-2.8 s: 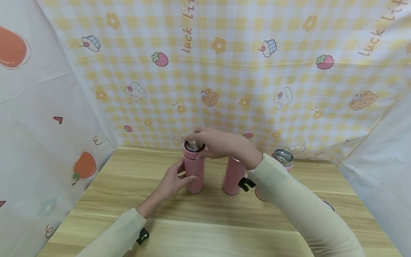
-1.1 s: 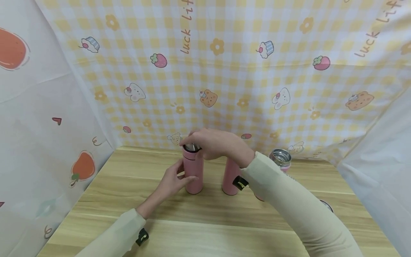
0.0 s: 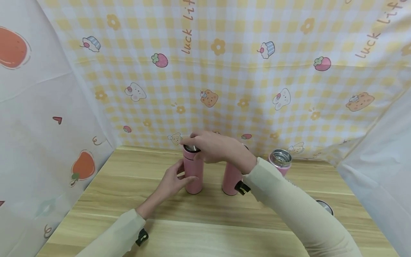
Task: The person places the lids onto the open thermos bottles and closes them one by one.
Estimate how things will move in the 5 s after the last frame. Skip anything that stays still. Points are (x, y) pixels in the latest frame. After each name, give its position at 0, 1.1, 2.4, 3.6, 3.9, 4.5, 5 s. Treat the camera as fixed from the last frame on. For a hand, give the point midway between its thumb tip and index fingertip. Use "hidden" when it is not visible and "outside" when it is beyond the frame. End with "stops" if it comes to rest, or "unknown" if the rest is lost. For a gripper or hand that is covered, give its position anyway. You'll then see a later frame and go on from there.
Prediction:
left hand: (192, 169) (179, 173) (220, 187) (234, 168) stops
right hand: (186, 151) (248, 147) (309, 188) (296, 207) (294, 208) (289, 208) (289, 208)

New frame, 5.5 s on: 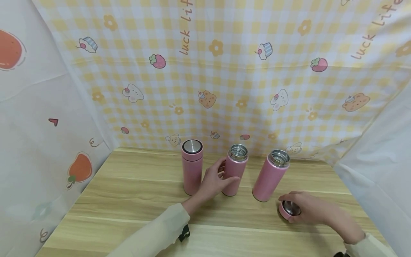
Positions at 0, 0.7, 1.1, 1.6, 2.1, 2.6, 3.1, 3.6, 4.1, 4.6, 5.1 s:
pink thermos lid with steel top: (290, 210) (284, 210) (277, 209) (269, 200) (265, 178) (260, 160) (250, 150) (241, 145) (238, 148) stops
right hand: (283, 212) (276, 212) (272, 216) (261, 207) (254, 181) (253, 164) (242, 152) (235, 150) (234, 152) stops

